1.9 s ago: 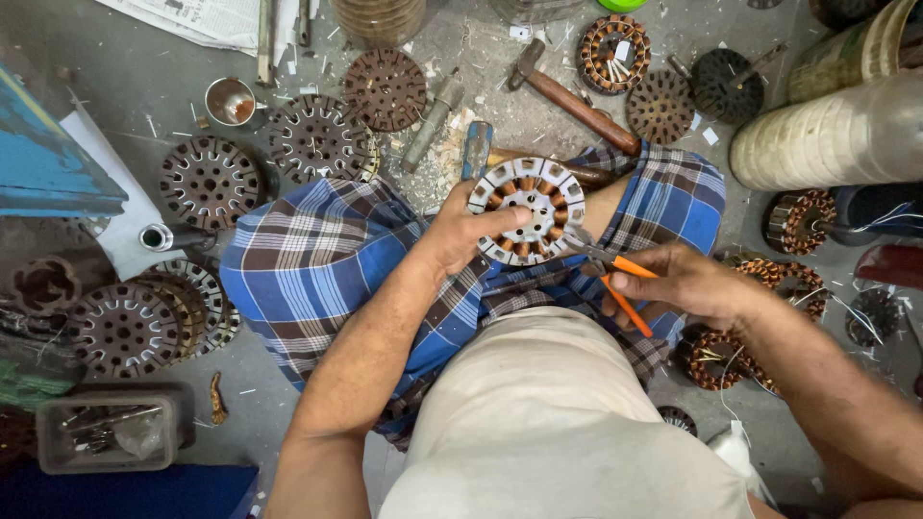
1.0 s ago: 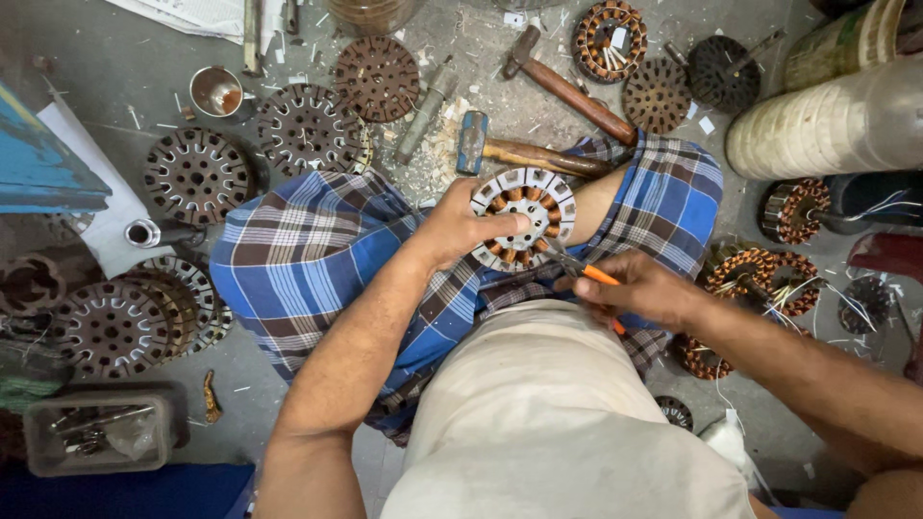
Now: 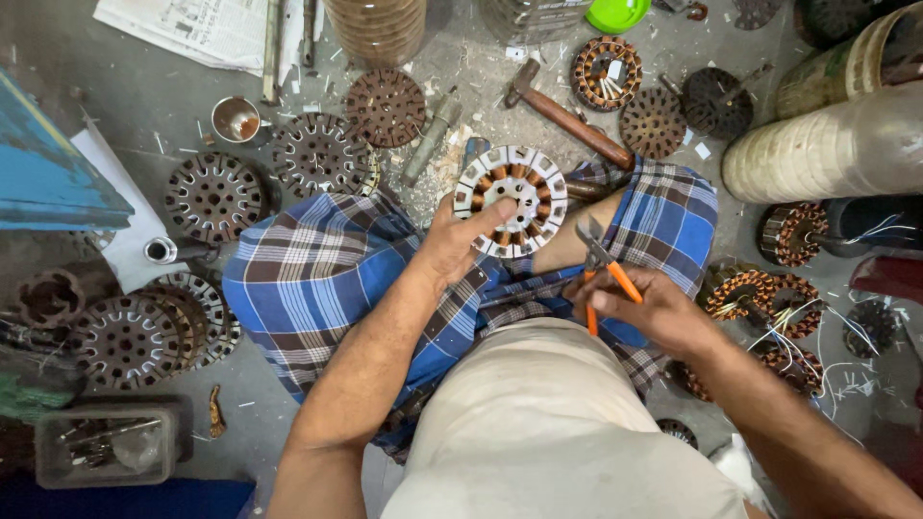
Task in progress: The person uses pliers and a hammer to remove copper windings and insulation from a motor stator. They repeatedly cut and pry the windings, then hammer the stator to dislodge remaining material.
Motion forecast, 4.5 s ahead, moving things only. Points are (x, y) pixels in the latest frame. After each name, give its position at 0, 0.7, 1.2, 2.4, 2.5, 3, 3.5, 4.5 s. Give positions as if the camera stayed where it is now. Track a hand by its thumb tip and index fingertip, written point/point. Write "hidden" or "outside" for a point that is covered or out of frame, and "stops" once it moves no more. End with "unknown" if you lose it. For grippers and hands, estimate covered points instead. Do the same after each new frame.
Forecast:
copper-wound stator with white insulation: (511, 202) (521, 228) (523, 230) (513, 208) (514, 210) (515, 215) (514, 213) (537, 237)
orange-handled cutting pliers: (601, 267) (604, 283) (610, 286) (597, 271) (597, 267) (590, 280) (586, 289) (585, 302)
left hand: (505, 210)/(510, 185) (518, 237)/(522, 209) (519, 242)/(525, 219) (512, 212)/(512, 193) (513, 215)/(514, 196) (515, 219)/(517, 203) (513, 220)/(516, 203) (541, 250)/(541, 227)
right hand: (593, 302)/(581, 300) (617, 308)/(598, 318) (626, 310)/(604, 317) (615, 335)/(568, 299) (602, 333)/(569, 297) (610, 318)/(582, 307) (612, 309)/(584, 317) (587, 308)/(576, 327)

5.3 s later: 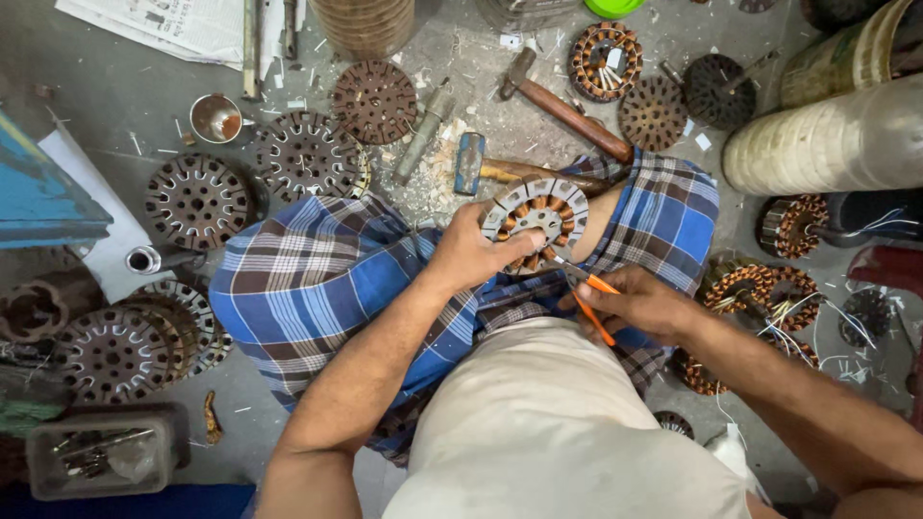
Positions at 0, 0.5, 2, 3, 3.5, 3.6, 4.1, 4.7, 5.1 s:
copper-wound stator with white insulation: (535, 225) (515, 193) (518, 210) (517, 195) (520, 214) (521, 217) (520, 221) (526, 236) (523, 233)
orange-handled cutting pliers: (581, 284) (604, 258) (570, 273) (603, 271) (598, 276) (599, 279) (598, 283) (586, 290) (583, 289)
left hand: (537, 242)/(533, 219) (510, 208)/(511, 185) (517, 228)/(512, 208) (502, 212)/(508, 188) (518, 223)/(517, 201) (520, 227)/(520, 205) (521, 231)/(522, 212) (527, 245)/(528, 226) (527, 243)/(525, 224)
right hand: (582, 291)/(571, 313) (581, 276)/(584, 260) (569, 281)/(551, 292) (599, 292)/(585, 286) (603, 290)/(590, 294) (604, 291)/(594, 304) (603, 295)/(592, 300) (582, 304)/(571, 308) (580, 301)/(570, 309)

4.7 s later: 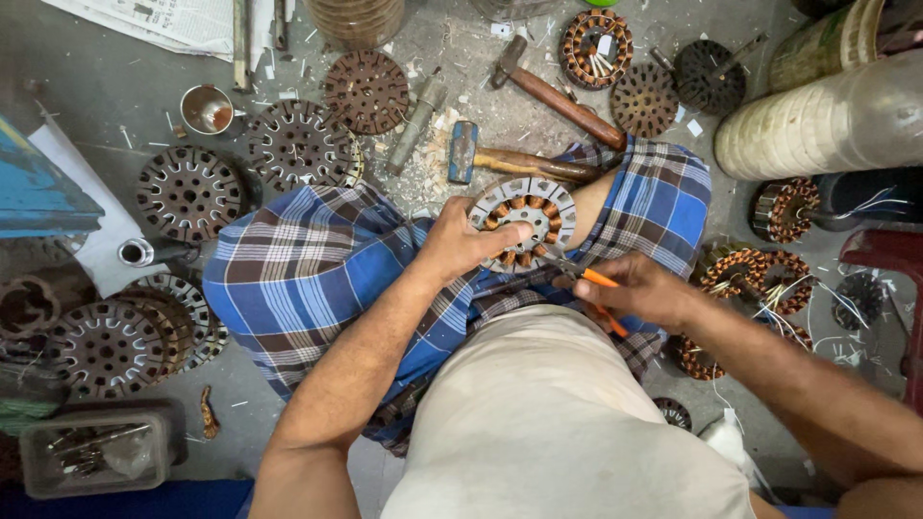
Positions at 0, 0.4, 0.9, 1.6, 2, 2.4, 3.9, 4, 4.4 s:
copper-wound stator with white insulation: (522, 225) (520, 222) (515, 209) (510, 211) (523, 177) (502, 187) (515, 201) (513, 201) (520, 192)
orange-handled cutting pliers: (583, 280) (579, 279) (577, 269) (570, 264) (575, 245) (581, 273) (569, 261) (574, 258) (600, 264)
left hand: (524, 233)/(524, 216) (523, 231)/(522, 214) (517, 220)/(518, 204) (515, 214)/(513, 197) (494, 196)/(508, 185) (506, 196)/(504, 176) (518, 212)/(515, 193) (517, 214)/(515, 195) (503, 208)/(510, 189)
right hand: (579, 293)/(568, 298) (577, 290)/(567, 299) (580, 280)/(579, 299) (572, 276)/(573, 230) (558, 270)/(568, 229) (580, 293)/(570, 290) (559, 282)/(573, 267) (564, 276)/(583, 238) (599, 288)/(585, 272)

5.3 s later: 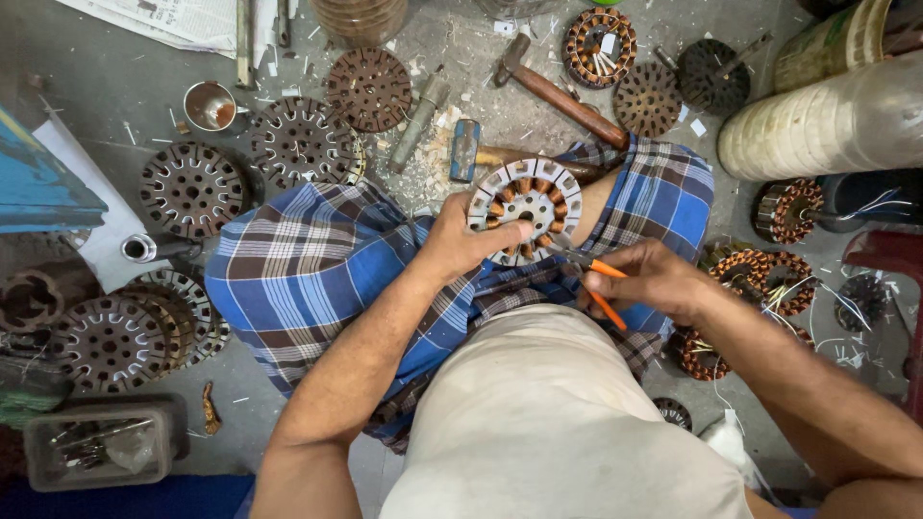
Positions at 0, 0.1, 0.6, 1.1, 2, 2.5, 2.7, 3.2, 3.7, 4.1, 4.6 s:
copper-wound stator with white insulation: (525, 212) (524, 212) (521, 210) (520, 196) (500, 186) (519, 201) (525, 215) (525, 227) (518, 217) (519, 205) (521, 199)
orange-handled cutting pliers: (587, 271) (586, 273) (580, 271) (570, 260) (581, 289) (597, 273) (594, 275) (584, 285) (577, 277) (571, 260) (580, 262)
left hand: (525, 232)/(523, 210) (525, 233)/(524, 211) (525, 230)/(522, 206) (520, 217)/(516, 199) (501, 204)/(494, 174) (513, 225)/(515, 184) (520, 238)/(520, 193) (523, 252)/(526, 195) (518, 241)/(515, 194) (519, 224)/(515, 188) (526, 215)/(522, 186)
right hand: (591, 285)/(587, 292) (583, 290)/(582, 299) (573, 278)/(561, 286) (551, 284)/(563, 293) (579, 314)/(572, 304) (603, 275)/(587, 292) (596, 281)/(587, 296) (583, 290)/(577, 302) (565, 293)/(560, 300) (555, 282)/(557, 276) (573, 273)/(571, 287)

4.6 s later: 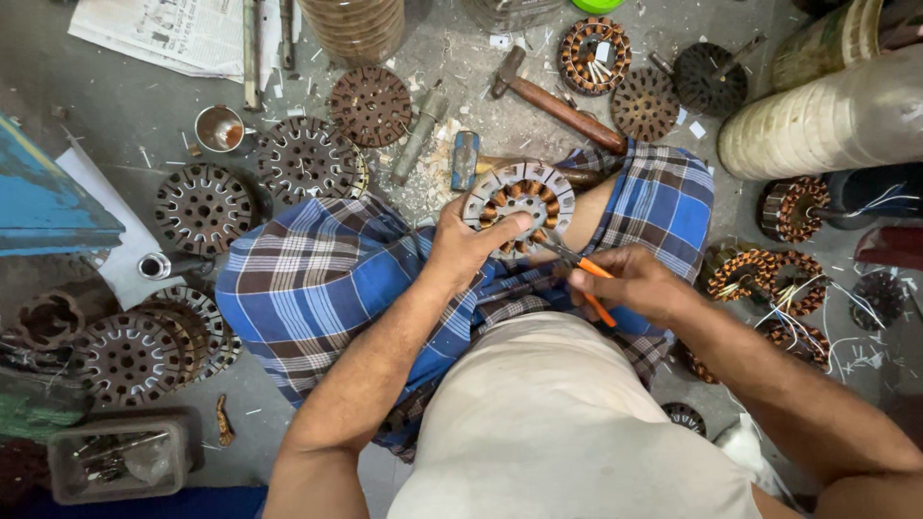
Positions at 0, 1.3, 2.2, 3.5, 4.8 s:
copper-wound stator with white insulation: (518, 209) (503, 190) (486, 169) (473, 155) (473, 151)
orange-handled cutting pliers: (580, 268) (591, 255) (552, 196) (528, 195) (529, 187)
left hand: (523, 224)/(518, 197) (498, 197)/(496, 177) (469, 174)/(497, 172) (456, 163)/(478, 152) (460, 164)/(473, 152)
right hand: (573, 280)/(572, 294) (570, 277)/(574, 249) (552, 182)/(533, 206) (552, 170)/(518, 208) (547, 158)/(519, 184)

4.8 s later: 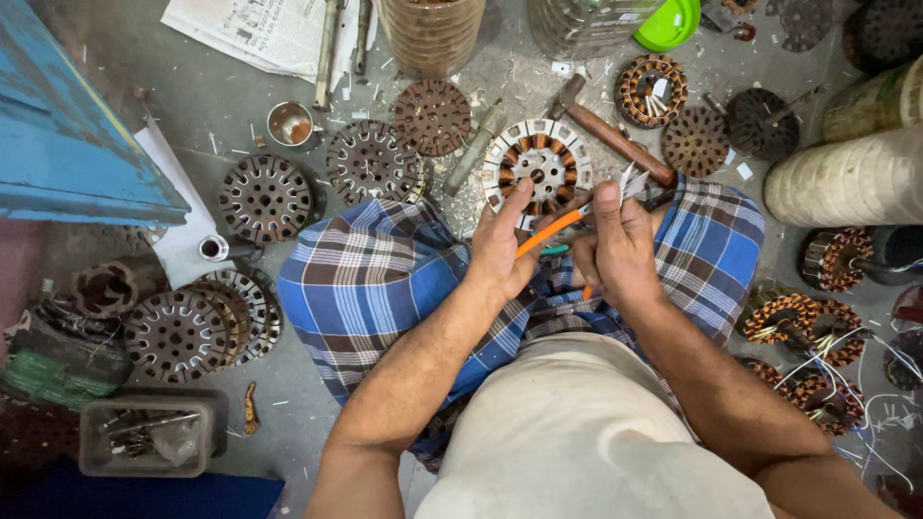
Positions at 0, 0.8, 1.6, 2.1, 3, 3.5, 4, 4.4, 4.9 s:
copper-wound stator with white insulation: (537, 174) (517, 156) (524, 167) (528, 173) (478, 169) (508, 189) (507, 189) (508, 188) (500, 177)
orange-handled cutting pliers: (591, 215) (610, 292) (685, 325) (647, 315) (544, 255) (557, 257) stops
left hand: (524, 185)/(535, 175) (507, 178)/(516, 155) unknown
right hand: (614, 188)/(580, 211) (597, 313)/(567, 283) (670, 346)/(647, 297) (619, 342)/(618, 344) (552, 258)/(536, 275) (564, 257)/(555, 273) (551, 261)/(533, 275) (552, 267)/(546, 293) (549, 285)/(555, 250)

